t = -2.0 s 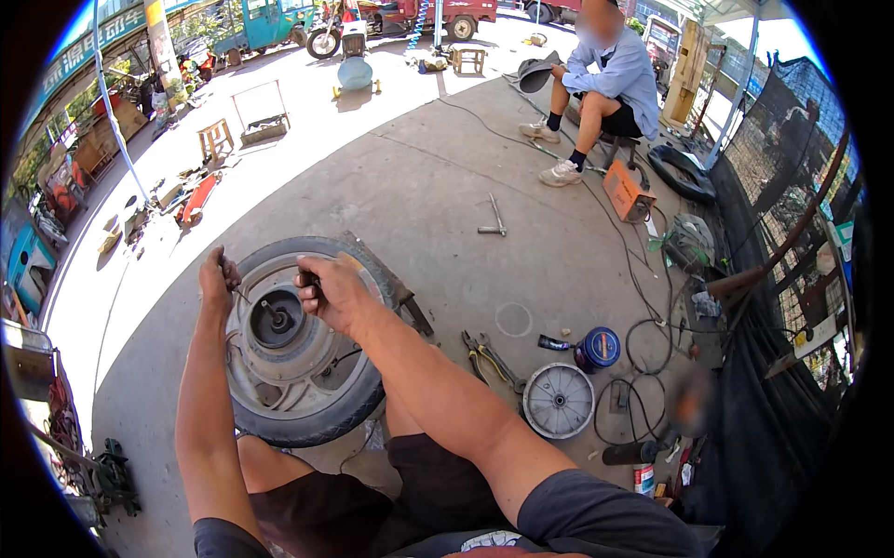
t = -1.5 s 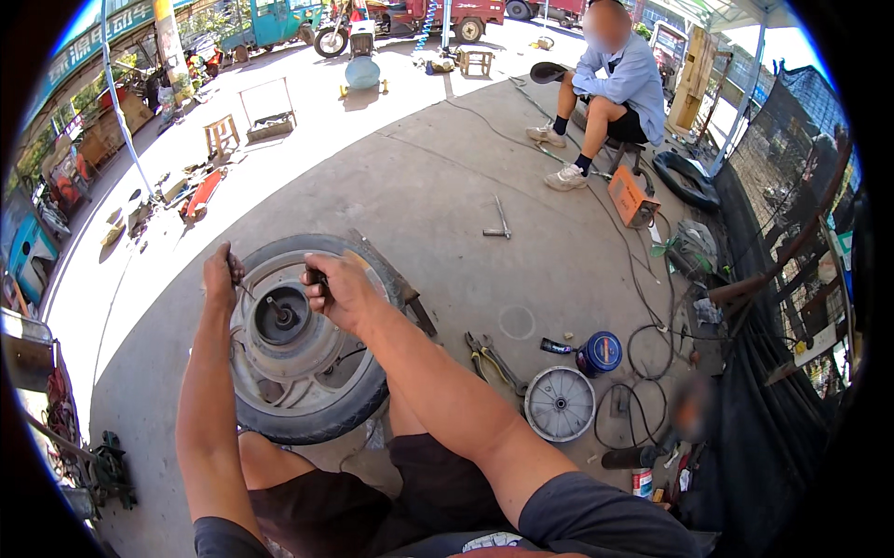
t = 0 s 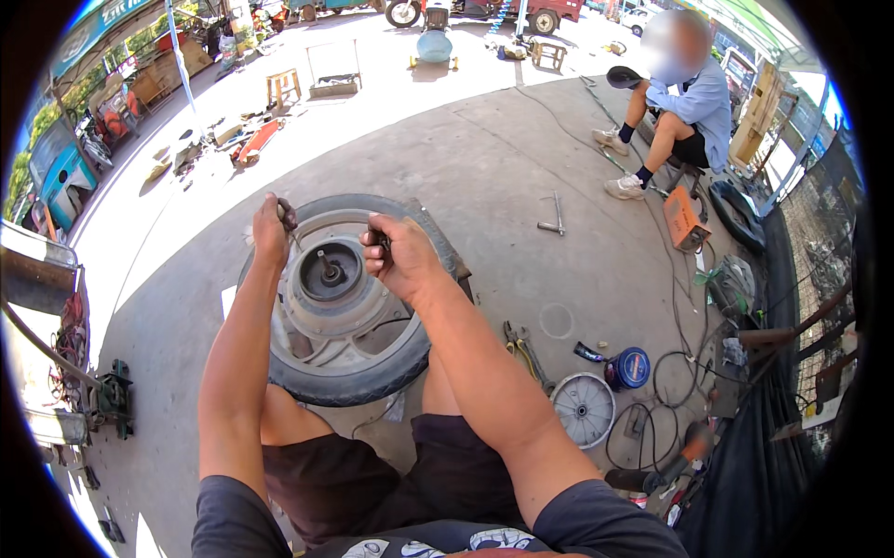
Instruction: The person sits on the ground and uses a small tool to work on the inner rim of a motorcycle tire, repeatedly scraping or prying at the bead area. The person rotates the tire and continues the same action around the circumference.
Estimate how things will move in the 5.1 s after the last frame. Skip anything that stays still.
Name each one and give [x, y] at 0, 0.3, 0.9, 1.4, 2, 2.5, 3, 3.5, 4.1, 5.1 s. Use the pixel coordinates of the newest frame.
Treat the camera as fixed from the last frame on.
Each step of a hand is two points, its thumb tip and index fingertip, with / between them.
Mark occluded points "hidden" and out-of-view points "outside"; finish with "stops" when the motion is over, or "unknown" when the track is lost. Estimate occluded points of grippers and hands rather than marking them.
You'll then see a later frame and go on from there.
screwdriver with yellowish handle: [288, 223] [286, 223] [289, 221] [287, 221] [285, 218] [284, 216] [316, 201] [358, 242] [361, 247] [338, 217]
left hand: [272, 196]/[285, 209] [276, 192]/[284, 208] [272, 195]/[290, 207] [267, 196]/[285, 204] [266, 194]/[284, 205] [273, 184]/[282, 197] [338, 202]/[333, 201] [362, 246]/[371, 237] [361, 251]/[365, 245] [356, 216]/[349, 215]

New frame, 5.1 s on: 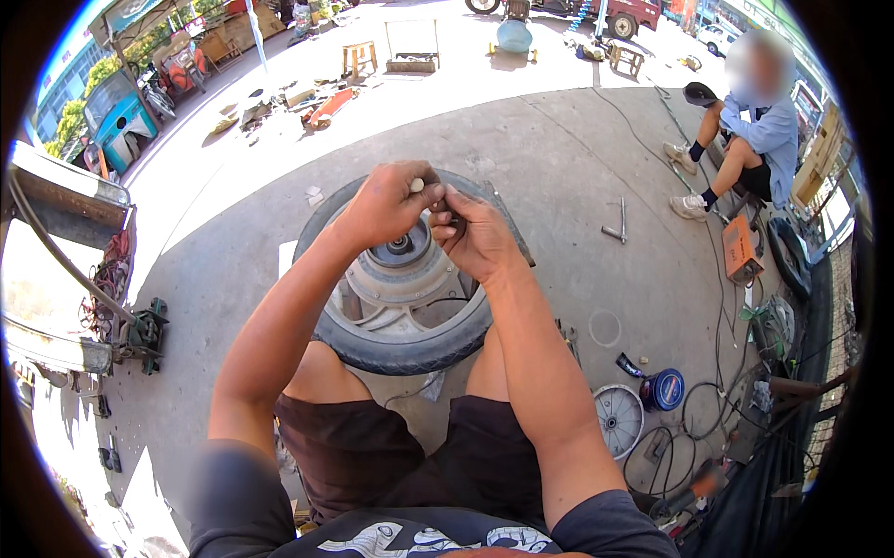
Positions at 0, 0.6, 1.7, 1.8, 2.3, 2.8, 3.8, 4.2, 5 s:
screwdriver with yellowish handle: [418, 186] [401, 157] [404, 158] [407, 160] [407, 154] [411, 157] [398, 161] [387, 160] [393, 174]
left hand: [436, 187]/[429, 185] [385, 93]/[394, 126] [399, 103]/[405, 139] [401, 105]/[406, 138] [393, 105]/[408, 130] [420, 140]/[433, 164] [423, 169]/[421, 178] [400, 173]/[394, 182] [402, 186]/[394, 194]
right hand: [454, 186]/[441, 192] [451, 191]/[444, 192] [452, 190]/[445, 194] [453, 189]/[445, 194] [452, 189]/[446, 195] [455, 186]/[446, 194] [455, 189]/[452, 199] stops

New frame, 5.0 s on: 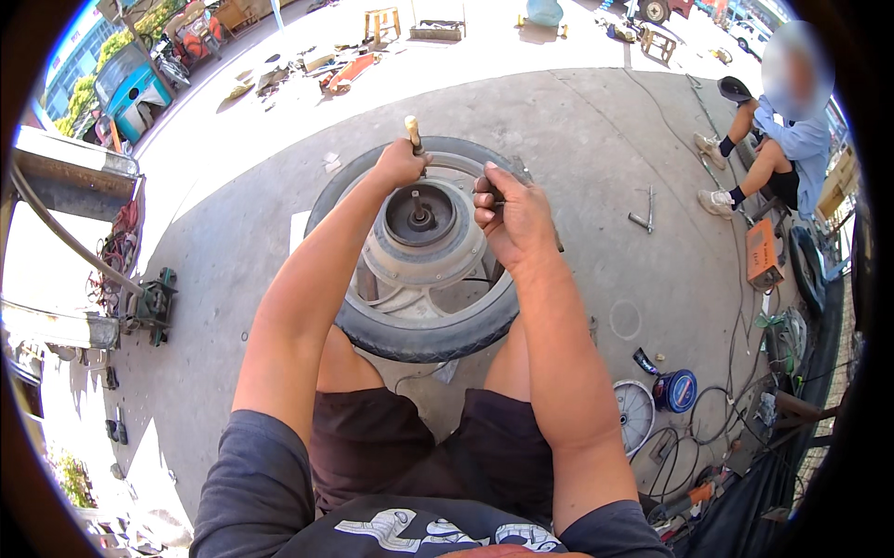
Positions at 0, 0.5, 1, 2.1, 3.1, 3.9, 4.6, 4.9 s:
left hand: [426, 156]/[417, 165] [431, 158]/[419, 156] [434, 116]/[416, 125] [423, 132]/[428, 113] stops

